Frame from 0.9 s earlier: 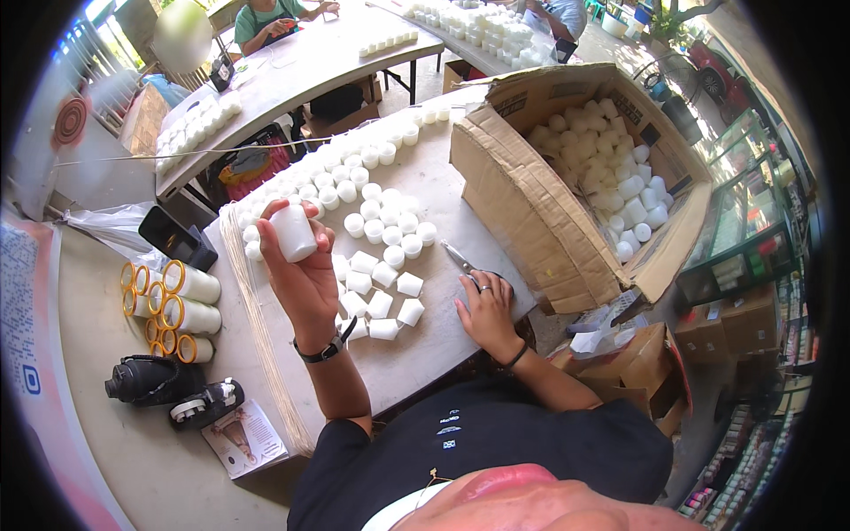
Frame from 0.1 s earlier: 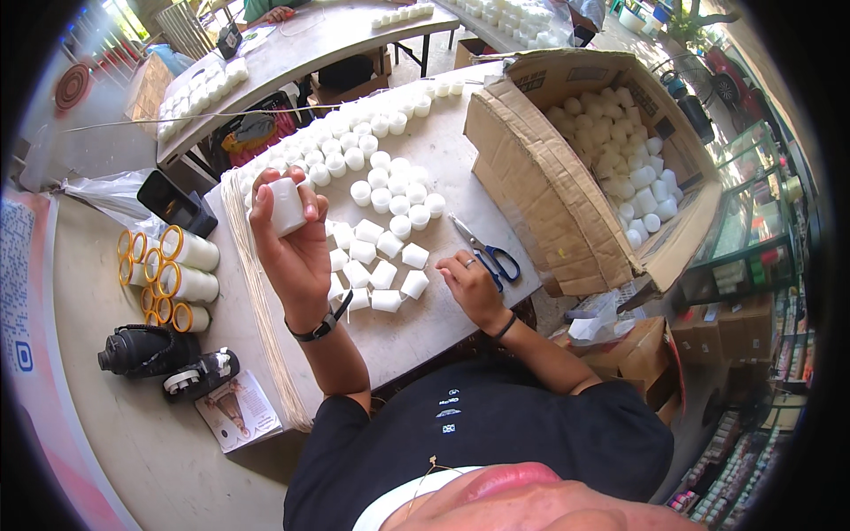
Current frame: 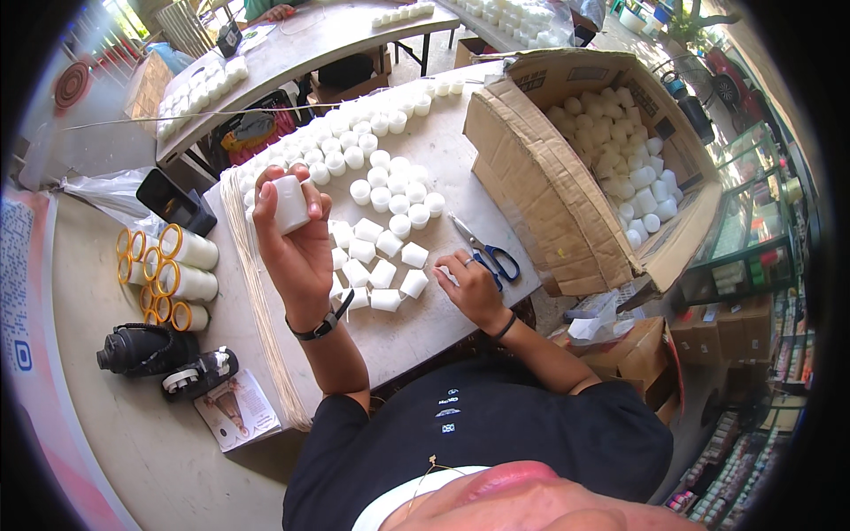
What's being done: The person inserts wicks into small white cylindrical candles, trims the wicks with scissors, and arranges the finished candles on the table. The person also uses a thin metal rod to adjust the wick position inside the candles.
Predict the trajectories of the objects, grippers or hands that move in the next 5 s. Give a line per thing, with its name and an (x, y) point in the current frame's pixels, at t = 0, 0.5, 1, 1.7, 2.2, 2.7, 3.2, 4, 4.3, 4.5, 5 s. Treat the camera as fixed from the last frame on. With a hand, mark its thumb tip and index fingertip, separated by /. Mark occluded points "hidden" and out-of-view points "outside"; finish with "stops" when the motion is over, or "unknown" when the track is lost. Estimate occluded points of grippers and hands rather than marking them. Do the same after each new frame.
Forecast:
small white cylindrical candle: (288, 204) (288, 208) (256, 217) (257, 206) (308, 243) (309, 247) (310, 249) (312, 250) (313, 248) (316, 249) (318, 252)
left hand: (261, 194)/(277, 169) (255, 197)/(277, 173) (211, 224)/(240, 187) (227, 218)/(231, 183) (291, 245)/(301, 225) (299, 249)/(301, 228) (303, 249)/(301, 230) (306, 250)/(305, 233) (307, 250)/(303, 233) (312, 250)/(303, 232) (321, 250)/(296, 234)
right hand: (446, 274)/(442, 269) (446, 264)/(454, 267) (444, 247)/(445, 242) (338, 271)/(337, 264) (328, 247)/(329, 242) (329, 250)/(328, 244) (329, 252)/(332, 248) (333, 252)/(328, 228) (332, 253)/(335, 239) (335, 254)/(338, 250) (337, 252)/(336, 231)

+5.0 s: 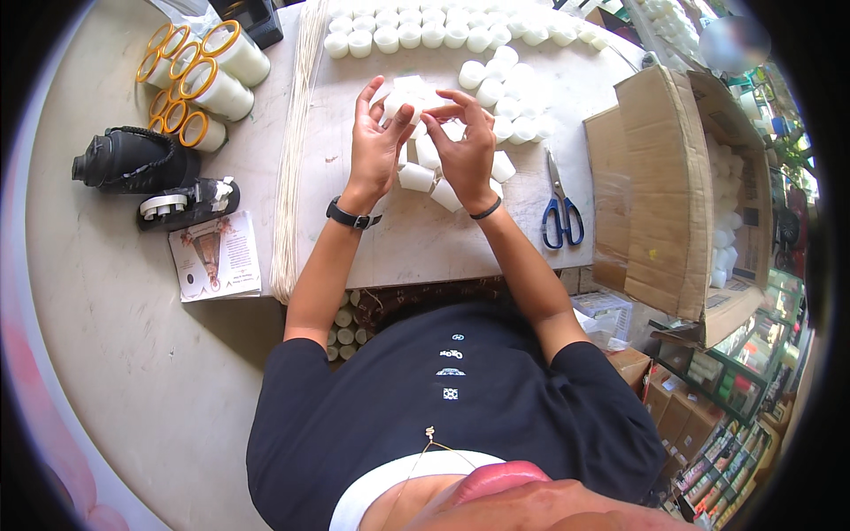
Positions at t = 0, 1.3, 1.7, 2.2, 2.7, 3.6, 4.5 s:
right hand: (425, 118)/(438, 96) (424, 117)/(437, 105) (422, 116)/(430, 106) (423, 118)/(425, 115) (416, 116)/(421, 108) (413, 113)/(418, 111) (426, 116)/(427, 113)

